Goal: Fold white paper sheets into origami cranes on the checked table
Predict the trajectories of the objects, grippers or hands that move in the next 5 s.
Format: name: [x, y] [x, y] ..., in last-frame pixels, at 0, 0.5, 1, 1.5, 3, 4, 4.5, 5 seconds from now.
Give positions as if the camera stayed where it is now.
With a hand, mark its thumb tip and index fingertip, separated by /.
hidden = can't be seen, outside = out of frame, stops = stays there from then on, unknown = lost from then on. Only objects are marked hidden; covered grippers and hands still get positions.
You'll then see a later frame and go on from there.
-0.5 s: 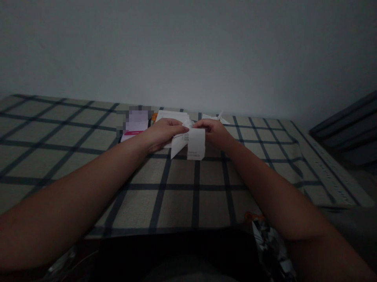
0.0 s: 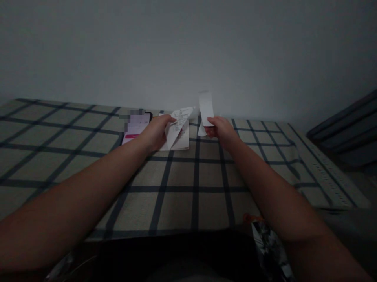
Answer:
white printed paper sheet: [178, 125] [176, 123] [178, 124] [179, 123] [184, 137] [182, 132] [179, 126] [180, 118]
narrow white paper strip: [206, 108] [202, 126] [202, 124] [203, 125] [202, 117] stops
left hand: [176, 121]/[181, 121] [176, 118]/[181, 117] [176, 116]/[179, 122] [176, 116]/[178, 120] [188, 124]/[182, 138] [175, 111]/[180, 122] [165, 105]/[172, 112] [165, 106]/[173, 111]
right hand: [207, 119]/[207, 125] [205, 132]/[209, 141] [203, 128]/[209, 138] [205, 118]/[210, 133] [195, 127]/[196, 130] [199, 131]/[197, 131] [189, 143]/[187, 131] [194, 130]/[194, 130]

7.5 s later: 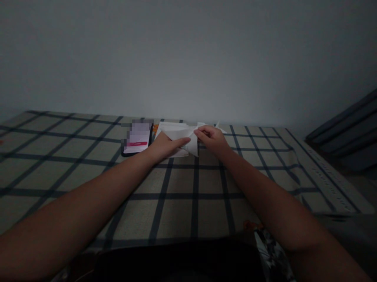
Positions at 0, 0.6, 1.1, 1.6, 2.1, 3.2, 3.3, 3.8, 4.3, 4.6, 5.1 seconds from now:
white printed paper sheet: [184, 139] [185, 143] [185, 144] [186, 144] [187, 145] [192, 133] [191, 133] [189, 137] stops
left hand: [190, 139]/[189, 131] [188, 138]/[187, 131] [189, 138]/[187, 131] [190, 138]/[189, 131] [190, 139]/[189, 132] [189, 136]/[184, 141] [189, 137]/[186, 140] [187, 137]/[182, 142] [186, 135]/[183, 139] [186, 130]/[182, 136] [184, 127]/[183, 132]
right hand: [194, 131]/[194, 136] [194, 132]/[195, 139] [195, 133]/[195, 139] [195, 132]/[194, 136] [193, 133]/[195, 141] [200, 125]/[200, 132] [199, 126]/[200, 134] [198, 129]/[198, 138] [196, 131]/[198, 141] [197, 129]/[199, 140] [195, 132]/[200, 144]

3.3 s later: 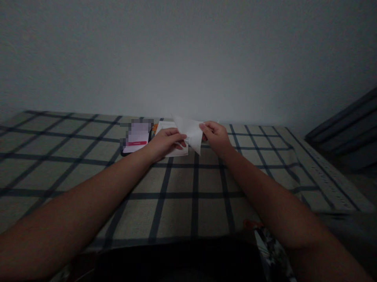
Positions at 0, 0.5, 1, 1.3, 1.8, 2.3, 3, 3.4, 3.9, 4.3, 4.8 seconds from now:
left hand: [188, 137]/[186, 139] [186, 136]/[182, 141] [186, 134]/[183, 138] [185, 129]/[182, 135] [184, 126]/[183, 131] [180, 124]/[178, 128] [177, 120]/[175, 124] [175, 120]/[173, 122] [175, 118]/[175, 121] [186, 131]/[180, 141] [187, 133]/[184, 140]
right hand: [199, 125]/[200, 133] [198, 128]/[198, 137] [195, 130]/[198, 141] [197, 128]/[199, 139] [195, 131]/[199, 143] [195, 131]/[199, 144] [196, 132]/[201, 143] [195, 132]/[200, 143] [196, 130]/[199, 141] [198, 126]/[199, 137] [196, 131]/[200, 142]

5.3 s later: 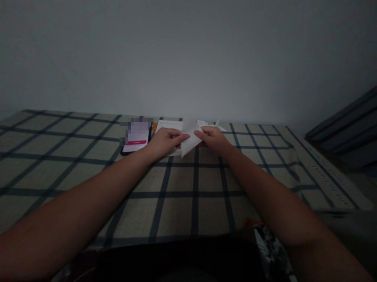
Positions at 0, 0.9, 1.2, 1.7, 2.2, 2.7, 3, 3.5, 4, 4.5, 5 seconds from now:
white printed paper sheet: [190, 138] [195, 126] [197, 123] [200, 121] [191, 133] [187, 128] [187, 128] [188, 129] [183, 126] [185, 122] [189, 124]
left hand: [190, 137]/[187, 143] [192, 138]/[191, 144] [192, 140]/[190, 145] [192, 145]/[195, 139] [189, 134]/[190, 137] [183, 127]/[182, 130] [185, 128]/[181, 125] [194, 145]/[192, 141] [175, 121]/[181, 120] [174, 123]/[179, 121] [187, 129]/[188, 128]
right hand: [193, 133]/[197, 140] [200, 124]/[202, 133] [202, 121]/[204, 130] [205, 119]/[206, 130] [195, 130]/[200, 139] [199, 126]/[197, 132] [195, 130]/[195, 136] [189, 138]/[197, 142] [199, 126]/[204, 132] [198, 137]/[193, 131] [196, 130]/[203, 135]

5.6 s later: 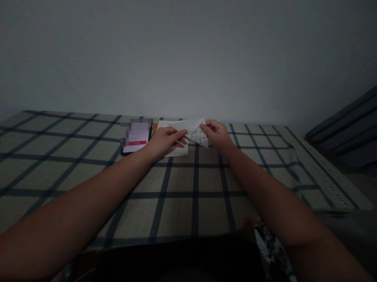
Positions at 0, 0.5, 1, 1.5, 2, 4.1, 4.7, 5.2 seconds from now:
left hand: [189, 131]/[187, 137] [179, 121]/[177, 127] [192, 134]/[187, 144] [188, 135]/[187, 139] [187, 131]/[184, 135] [191, 138]/[190, 122] [178, 127]/[181, 122] [180, 132]/[187, 123]
right hand: [200, 126]/[202, 130] [197, 127]/[201, 132] [197, 127]/[201, 132] [193, 136]/[196, 137] [195, 131]/[198, 136] [194, 133]/[202, 140] [202, 128]/[205, 127] [205, 122]/[205, 126]

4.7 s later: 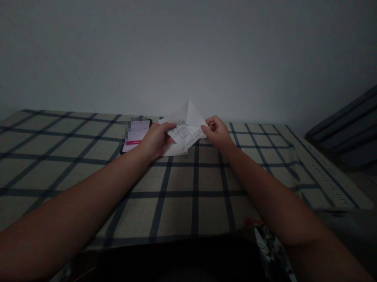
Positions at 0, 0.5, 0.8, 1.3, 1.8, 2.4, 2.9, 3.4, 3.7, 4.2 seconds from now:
white printed paper sheet: [187, 128] [192, 125] [193, 127] [195, 130] [188, 132] [181, 137] [183, 137] [183, 136] [185, 145] [186, 146]
left hand: [178, 126]/[181, 121] [179, 131]/[187, 122] [186, 137]/[189, 126] [193, 148]/[194, 123] [183, 128]/[185, 126] [189, 133]/[181, 126] [189, 130]/[187, 128] [185, 128]/[185, 128] [190, 136]/[190, 137] [190, 135]/[190, 138]
right hand: [202, 127]/[205, 126] [205, 121]/[205, 125] [203, 122]/[203, 125] [199, 127]/[199, 129] [195, 132]/[195, 133] [190, 139]/[191, 145] [190, 138]/[190, 141] [191, 138]/[190, 140] [192, 131]/[195, 138] [193, 132]/[195, 137]

